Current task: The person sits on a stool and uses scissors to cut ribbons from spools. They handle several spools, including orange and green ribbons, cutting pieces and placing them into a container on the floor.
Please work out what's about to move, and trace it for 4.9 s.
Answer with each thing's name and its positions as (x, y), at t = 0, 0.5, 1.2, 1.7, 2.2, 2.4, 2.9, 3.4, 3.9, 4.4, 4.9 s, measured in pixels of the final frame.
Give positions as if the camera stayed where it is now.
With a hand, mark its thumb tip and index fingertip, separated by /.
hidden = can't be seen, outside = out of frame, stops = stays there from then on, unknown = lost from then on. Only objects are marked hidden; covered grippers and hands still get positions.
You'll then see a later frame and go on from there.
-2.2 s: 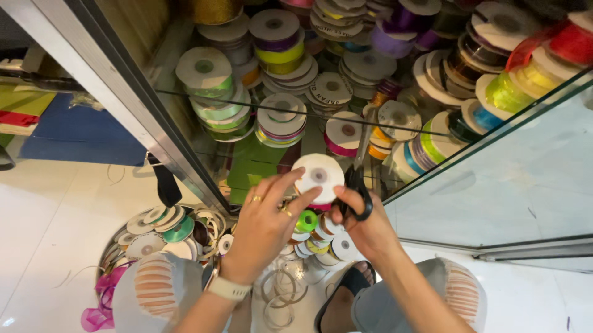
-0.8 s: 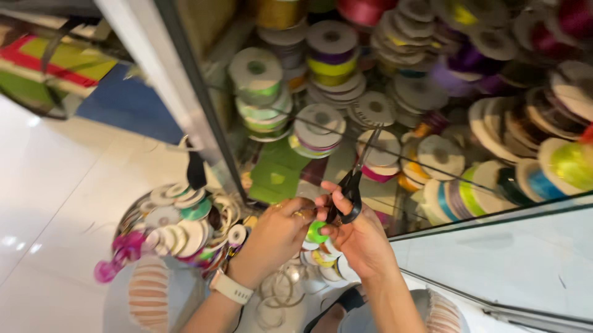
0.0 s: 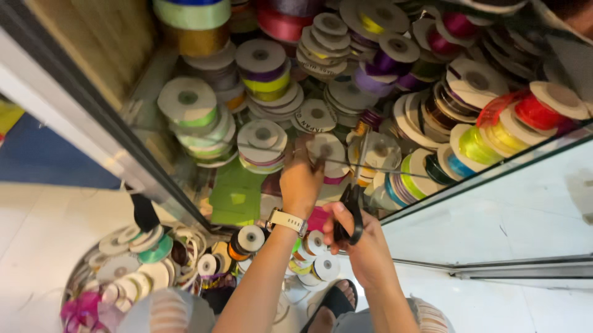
black-handled scissors: (353, 196) (299, 260) (364, 138) (362, 153) (275, 239) (275, 238) (286, 230) (291, 226) (294, 226) (294, 225) (285, 231)
white spool of thin orange ribbon: (327, 153) (295, 224) (377, 115) (373, 117) stops
neon green ribbon roll: (297, 245) (297, 245) (297, 245) (297, 245) (297, 245) (297, 245) (297, 245) (289, 243) (285, 242) (281, 252) (274, 247)
left hand: (323, 157)/(308, 153) (273, 229)/(279, 209) (344, 147)/(361, 121) (340, 153)/(350, 128) (222, 235)/(224, 212) (228, 238)/(229, 220) (268, 254)/(267, 241) (295, 263)/(280, 232) (293, 256)/(277, 234) (299, 263)/(276, 235) (293, 255)/(276, 224)
right hand: (337, 204)/(322, 212) (296, 298)/(300, 289) (376, 186)/(384, 165) (366, 188)/(375, 162) (303, 263)/(291, 236) (301, 265)/(294, 240) (307, 255)/(303, 230) (314, 253)/(310, 229) (317, 251)/(314, 227) (317, 251)/(312, 224) (315, 255)/(302, 230)

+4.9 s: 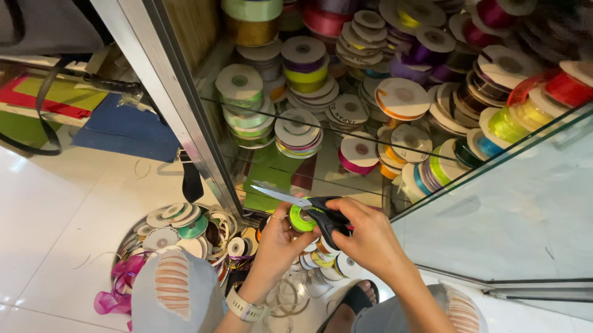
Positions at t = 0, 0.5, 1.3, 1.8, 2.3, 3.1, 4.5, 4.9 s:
black-handled scissors: (312, 207) (327, 194) (380, 182) (357, 168) (368, 168) (422, 159) (434, 161) (393, 165)
neon green ribbon roll: (302, 217) (307, 203) (332, 158) (318, 148) (351, 122) (409, 91) (413, 124) (249, 60)
left hand: (319, 230)/(305, 201) (314, 221)/(298, 186) (339, 178)/(324, 137) (323, 168)/(307, 126) (355, 139)/(345, 100) (408, 98)/(412, 70) (423, 150)/(422, 97) (249, 82)/(250, 45)
right hand: (339, 232)/(329, 207) (340, 216)/(341, 196) (365, 200)/(385, 185) (344, 196)/(362, 171) (350, 197)/(367, 175) (383, 186)/(411, 169) (400, 184)/(425, 172) (374, 186)/(396, 173)

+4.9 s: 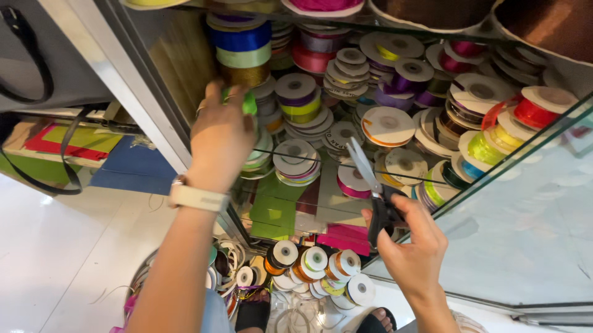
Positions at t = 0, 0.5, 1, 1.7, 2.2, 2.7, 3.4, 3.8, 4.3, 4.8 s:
black-handled scissors: (378, 194) (384, 192) (403, 184) (331, 259) (306, 309) (308, 315) stops
neon green ribbon roll: (243, 102) (280, 110) (412, 121) (402, 123) stops
white spool of lime green ribbon: (314, 260) (314, 260) (314, 260) (314, 260) (314, 260) (314, 260) (316, 262) (319, 258) (376, 182) (412, 99)
left hand: (244, 121)/(243, 89) (287, 123)/(278, 95) (407, 138)/(402, 123) (303, 276)/(302, 269) (268, 276)/(262, 271) (303, 276)/(301, 265) (314, 262)/(310, 265) (315, 261)/(313, 263) (356, 182)/(347, 182) (400, 92)/(394, 82)
right hand: (368, 213)/(389, 199) (374, 210)/(395, 199) (389, 204)/(413, 194) (322, 279)/(337, 265) (312, 322)/(314, 306) (316, 318)/(313, 309) (350, 263)/(354, 268) (344, 263)/(359, 266) (342, 258)/(356, 265) (342, 257)/(355, 264)

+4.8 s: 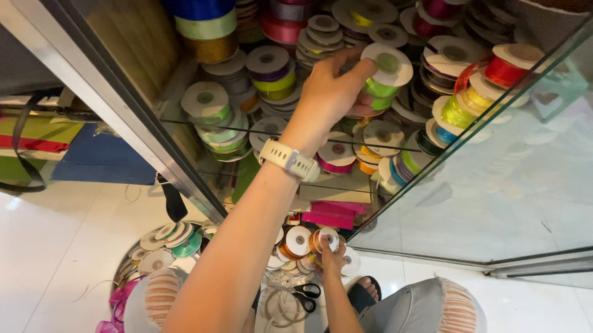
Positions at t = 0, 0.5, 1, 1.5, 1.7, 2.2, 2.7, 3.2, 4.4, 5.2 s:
white spool of lime green ribbon: (385, 69) (393, 74) (393, 82) stops
stack of copper-orange ribbon spools: (324, 240) (324, 241) (325, 241) (323, 239) (318, 237) (303, 237) (305, 241) (305, 242) (315, 246) (333, 240)
left hand: (371, 62)/(366, 52) (378, 64)/(379, 72) (321, 195)/(335, 196) (293, 247)/(284, 247) (283, 250)/(279, 252) (277, 244)/(277, 250) (292, 248)/(286, 254) (292, 247)/(284, 255) (283, 251)/(283, 247) (289, 243)/(289, 220)
right hand: (326, 235)/(339, 240) (325, 236)/(338, 240) (330, 236)/(338, 241) (328, 234)/(336, 241) (320, 231)/(329, 234) (303, 231)/(323, 237) (306, 230)/(321, 236) (310, 233)/(318, 239) (336, 238)/(331, 235) (384, 238)/(355, 214)

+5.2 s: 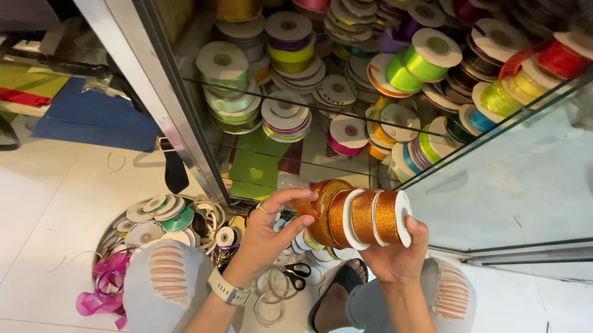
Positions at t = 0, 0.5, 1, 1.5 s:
stack of copper-orange ribbon spools: (357, 217) (346, 221) (346, 222) (340, 225)
left hand: (311, 218)/(312, 195) (302, 211)/(290, 183) (310, 221)/(309, 207) (307, 217)/(307, 212)
right hand: (407, 218)/(376, 194) (386, 225)/(365, 202) (367, 224)/(355, 207) (353, 231)/(352, 203)

